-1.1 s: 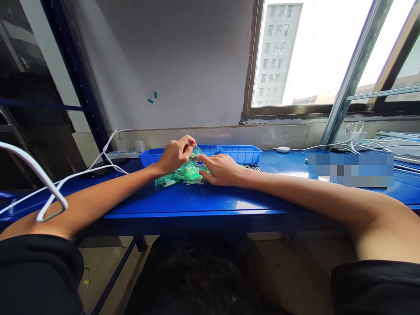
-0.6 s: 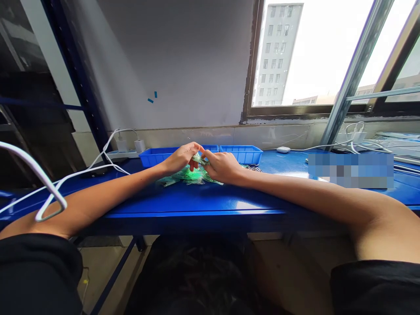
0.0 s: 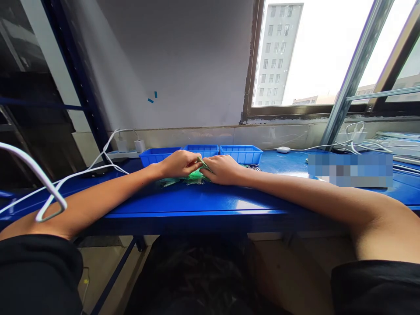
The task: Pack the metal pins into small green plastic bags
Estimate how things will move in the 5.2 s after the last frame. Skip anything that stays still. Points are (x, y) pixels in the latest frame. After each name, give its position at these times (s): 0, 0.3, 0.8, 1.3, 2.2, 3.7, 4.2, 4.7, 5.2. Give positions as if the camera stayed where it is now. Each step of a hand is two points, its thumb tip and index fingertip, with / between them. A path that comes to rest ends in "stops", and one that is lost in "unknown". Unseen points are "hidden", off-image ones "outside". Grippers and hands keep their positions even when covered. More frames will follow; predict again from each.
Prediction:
left hand: (203, 166)/(195, 170) (204, 167)/(198, 172) (204, 167)/(197, 172) (197, 157)/(193, 163) (199, 152)/(198, 159) unknown
right hand: (201, 170)/(206, 170) (201, 171)/(207, 171) (201, 162)/(205, 172) (205, 167)/(195, 150) (210, 166)/(200, 159) (201, 170)/(199, 167) (201, 170)/(200, 170) stops

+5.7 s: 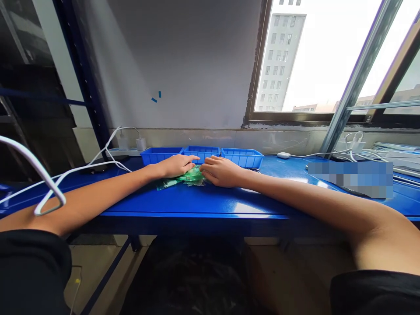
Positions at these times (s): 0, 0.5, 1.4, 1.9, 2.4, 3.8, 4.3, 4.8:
small green plastic bag: (201, 169) (200, 169) (198, 166) (197, 163) (198, 165) (197, 167) (201, 160) (203, 165)
left hand: (194, 165)/(199, 160) (193, 163)/(200, 159) (197, 168)/(204, 167) (196, 166)/(204, 152) (197, 162)/(203, 154) (193, 169)/(198, 171) (195, 168)/(193, 173) (196, 167)/(203, 154)
right hand: (202, 173)/(202, 173) (202, 173)/(203, 174) (201, 173)/(204, 174) (203, 172)/(198, 169) (206, 169)/(198, 165) (201, 175)/(198, 172) (204, 159)/(204, 161) (207, 159)/(202, 161)

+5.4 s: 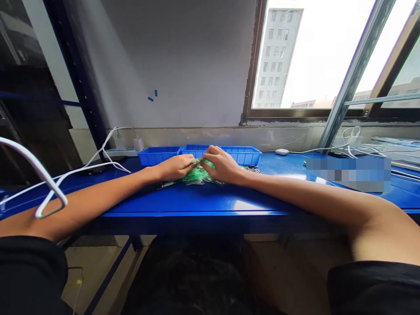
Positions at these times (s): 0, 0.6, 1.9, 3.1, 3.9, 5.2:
left hand: (199, 165)/(194, 172) (198, 168)/(198, 172) (196, 169)/(198, 171) (196, 169)/(198, 172) (196, 169)/(198, 172) (195, 166)/(205, 154)
right hand: (200, 165)/(201, 165) (200, 172)/(203, 173) (200, 173)/(203, 173) (200, 173)/(203, 174) (200, 173)/(202, 173) (204, 157)/(202, 151)

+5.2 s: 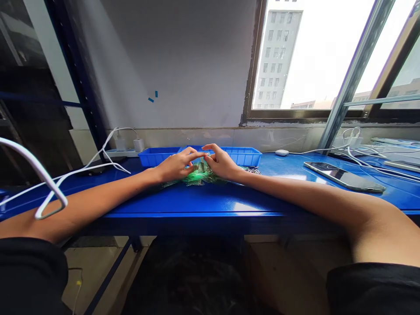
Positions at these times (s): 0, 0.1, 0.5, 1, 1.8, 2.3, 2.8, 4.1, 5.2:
left hand: (195, 167)/(205, 155) (192, 167)/(204, 161) (196, 168)/(195, 171) (194, 170)/(193, 175) stops
right hand: (204, 158)/(202, 151) (203, 159)/(201, 153) (199, 165)/(195, 162) (198, 169)/(196, 166) stops

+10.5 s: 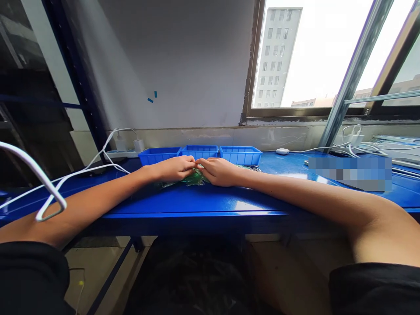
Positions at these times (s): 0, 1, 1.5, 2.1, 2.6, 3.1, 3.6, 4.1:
small green plastic bag: (196, 169) (198, 162) (201, 152) (199, 155) (203, 147) (185, 141) (168, 141) (165, 144)
left hand: (195, 171)/(194, 176) (197, 153)/(194, 168) (192, 162)/(194, 158) (195, 153)/(191, 155) (187, 157)/(198, 145) (178, 138)/(178, 138) (166, 137)/(165, 138) (161, 138)/(167, 140)
right hand: (199, 170)/(196, 167) (204, 165)/(199, 163) (205, 157)/(200, 156) (201, 159)/(204, 164) (206, 143)/(207, 158) (191, 177)/(190, 178) (192, 184)/(191, 181) (192, 185)/(191, 181)

